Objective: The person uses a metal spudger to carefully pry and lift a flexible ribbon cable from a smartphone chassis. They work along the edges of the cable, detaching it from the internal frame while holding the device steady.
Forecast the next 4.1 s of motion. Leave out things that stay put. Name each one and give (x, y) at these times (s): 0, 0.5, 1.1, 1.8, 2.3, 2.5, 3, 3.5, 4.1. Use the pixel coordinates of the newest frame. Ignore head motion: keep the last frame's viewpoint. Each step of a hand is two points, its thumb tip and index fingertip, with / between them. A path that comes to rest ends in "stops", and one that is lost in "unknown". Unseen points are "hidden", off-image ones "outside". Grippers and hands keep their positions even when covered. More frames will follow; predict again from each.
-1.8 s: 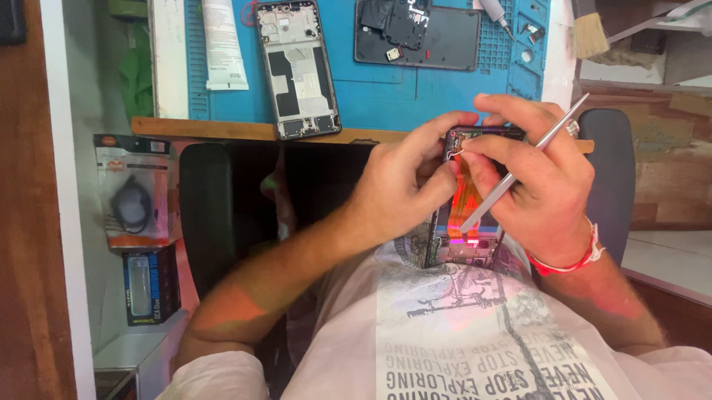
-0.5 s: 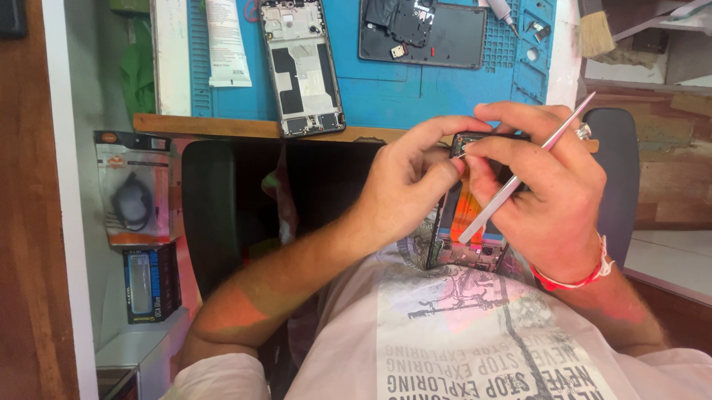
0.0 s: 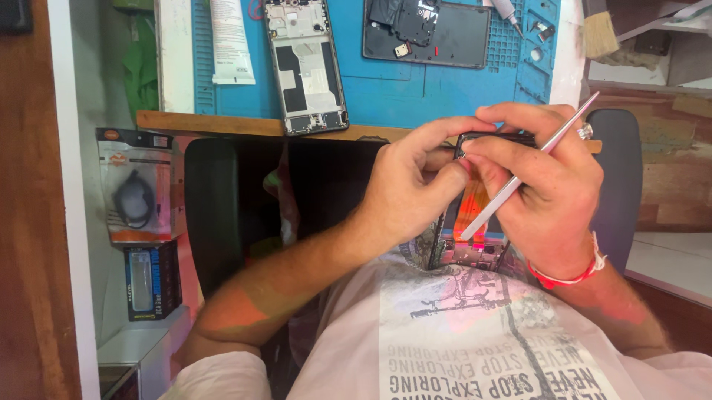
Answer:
open smartphone chassis with orange ribbon cable: (476, 203) (475, 204) (479, 206) (479, 217) (479, 222) (482, 221) (493, 221) (482, 187) (470, 187)
metal tweezers (spudger): (528, 167) (528, 158) (537, 159) (535, 167) (538, 166) (551, 171) (591, 190) (606, 169) (549, 201)
left hand: (462, 167)/(479, 124) (462, 161)/(472, 124) (465, 164)/(474, 127) (471, 170)/(484, 132) (470, 182)/(493, 138) (473, 181)/(498, 133) (470, 182)/(493, 144) (465, 143)/(481, 127) (452, 150)/(462, 130)
right hand: (471, 154)/(473, 139) (471, 149)/(479, 131) (476, 155)/(497, 134) (479, 165)/(504, 161) (482, 169)/(514, 163) (488, 171)/(526, 159) (497, 175)/(549, 174) (602, 184)/(595, 94) (494, 211)/(520, 164)

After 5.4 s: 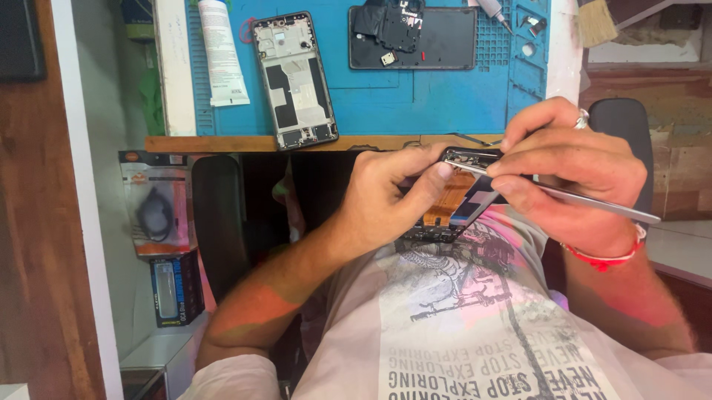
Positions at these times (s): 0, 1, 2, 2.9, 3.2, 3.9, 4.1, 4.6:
open smartphone chassis with orange ribbon cable: (456, 197) (460, 200) (476, 200) (466, 201) (465, 200) (454, 177) stops
metal tweezers (spudger): (552, 192) (552, 213) (555, 236) (542, 234) (541, 232) (527, 152) (527, 149) (524, 161)
left hand: (446, 167)/(453, 147) (445, 165)/(455, 153) (450, 171)/(471, 161) (439, 169)/(458, 167) (437, 166)/(457, 166) (429, 144)/(449, 118) (429, 145)/(449, 116) (424, 150)/(444, 130)
right hand: (493, 181)/(501, 164) (488, 198)/(500, 176) (519, 240)/(519, 199) (507, 235)/(511, 198) (504, 231)/(508, 195) (489, 138)/(494, 116) (490, 134)/(492, 118) (486, 142)/(489, 131)

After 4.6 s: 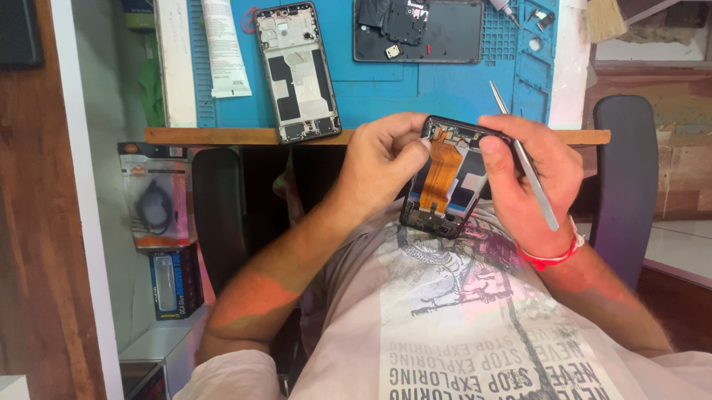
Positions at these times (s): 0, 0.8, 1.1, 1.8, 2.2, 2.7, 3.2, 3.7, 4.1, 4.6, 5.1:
open smartphone chassis with orange ribbon cable: (453, 177) (443, 176) (439, 177) (437, 177) (435, 177) (437, 176) (445, 166) (456, 153) (449, 90) (462, 82) (469, 98)
metal tweezers (spudger): (525, 158) (485, 206) (472, 199) (471, 197) (468, 198) (471, 193) (538, 186) (520, 128) (522, 62) (456, 157) (436, 135)
left hand: (424, 147)/(444, 127) (423, 144)/(437, 125) (420, 142)/(434, 126) (423, 142)/(439, 127) (424, 142)/(440, 122) (425, 146)/(441, 116) (417, 133)/(436, 112) (407, 117)/(427, 101) (397, 109)/(405, 91) (395, 106)/(398, 97) (402, 111)/(401, 103)
right hand: (486, 139)/(490, 128) (461, 179)/(460, 162) (445, 176)/(447, 161) (445, 175)/(445, 162) (441, 174)/(441, 161) (446, 171)/(447, 159) (511, 138)/(515, 106) (478, 129)/(484, 92) (472, 60)/(490, 25) (439, 153)/(434, 126) (423, 134)/(417, 113)

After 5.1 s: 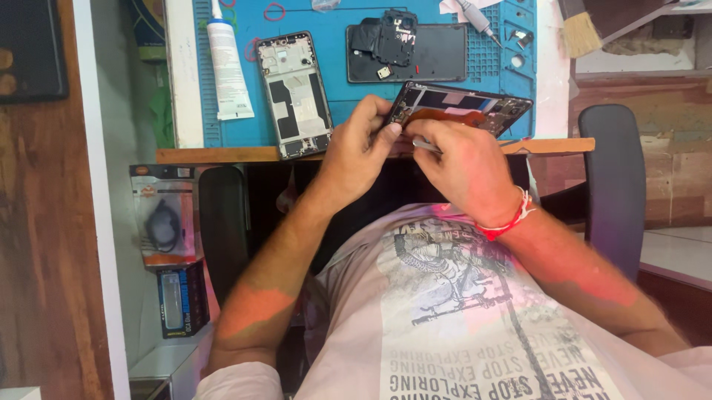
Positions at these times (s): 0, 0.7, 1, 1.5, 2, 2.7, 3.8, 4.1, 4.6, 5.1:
open smartphone chassis with orange ribbon cable: (458, 111) (454, 108) (455, 109) (450, 107) (451, 109) (451, 119) (444, 121) (444, 121) (442, 121) (436, 124)
metal tweezers (spudger): (429, 147) (433, 178) (441, 158) (425, 152) (430, 167) (428, 173) (425, 171) (432, 164) (416, 168) (486, 177)
left hand: (396, 125)/(395, 118) (397, 122)/(395, 114) (398, 126)/(396, 118) (397, 124)/(403, 110) (404, 131)/(401, 102) stops
right hand: (416, 146)/(410, 127) (421, 157)/(413, 136) (418, 148)/(416, 133) (413, 148)/(413, 129) (421, 151)/(416, 132) (428, 156)/(425, 136) (421, 158)/(423, 148) (421, 162)/(417, 143) (417, 166)/(412, 141) (466, 159)/(454, 145)

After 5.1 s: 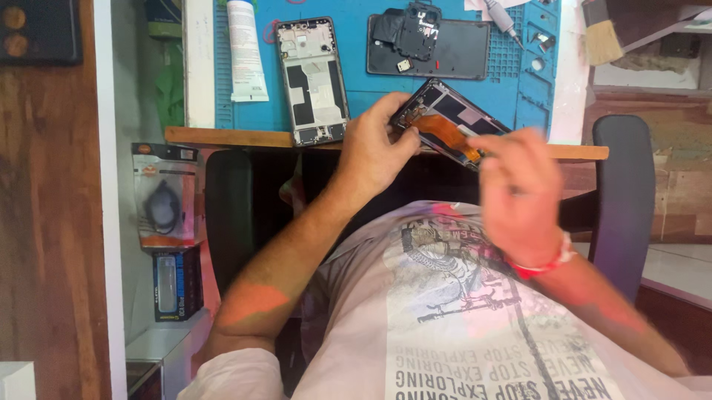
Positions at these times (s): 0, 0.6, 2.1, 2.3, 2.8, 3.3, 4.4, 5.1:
open smartphone chassis with orange ribbon cable: (454, 123) (465, 119) (458, 125) (458, 125) (458, 125) (454, 138) (453, 158) (440, 153)
metal tweezers (spudger): (506, 180) (474, 183) (477, 208) (479, 209) (476, 211) (549, 181) (501, 179) (530, 168)
left hand: (416, 127)/(417, 102) (414, 124)/(416, 99) (412, 123)/(414, 100) (411, 123)/(413, 101) (414, 125)/(415, 102) (412, 133)/(419, 107) (431, 149)/(425, 126) (421, 138)/(403, 131)
right hand: (487, 161)/(475, 146) (441, 161)/(445, 146) (458, 189)/(460, 177) (459, 192)/(462, 179) (459, 198)/(462, 187) (511, 146)/(513, 113) (461, 168)/(471, 154) (526, 152)/(512, 111)

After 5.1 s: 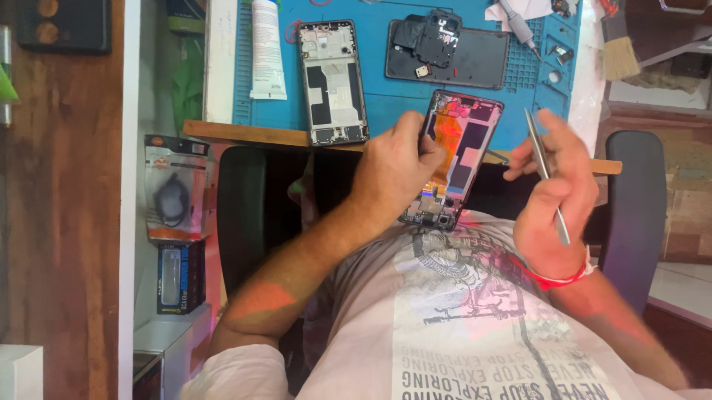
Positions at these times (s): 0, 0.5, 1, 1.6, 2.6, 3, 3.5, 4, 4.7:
open smartphone chassis with orange ribbon cable: (454, 158) (452, 146) (454, 135) (460, 135) (457, 158) (454, 162) (438, 161) stops
metal tweezers (spudger): (547, 176) (473, 174) (467, 176) (451, 184) (512, 172) (636, 143) (561, 213) (535, 215) (601, 211)
left hand: (436, 142)/(419, 134) (444, 150)/(422, 134) (443, 150)/(424, 131) (438, 149)/(425, 133) (436, 145)/(425, 134) (426, 139)/(420, 129) (415, 132)/(411, 122) (417, 134)/(411, 126) (414, 131)/(410, 120)
right hand: (544, 159)/(531, 119) (454, 150)/(458, 137) (447, 150)/(450, 140) (436, 159)/(440, 144) (498, 147)/(482, 138) (631, 135)/(630, 107) (538, 197)/(543, 183) (517, 206)/(524, 193) (587, 190)/(582, 180)

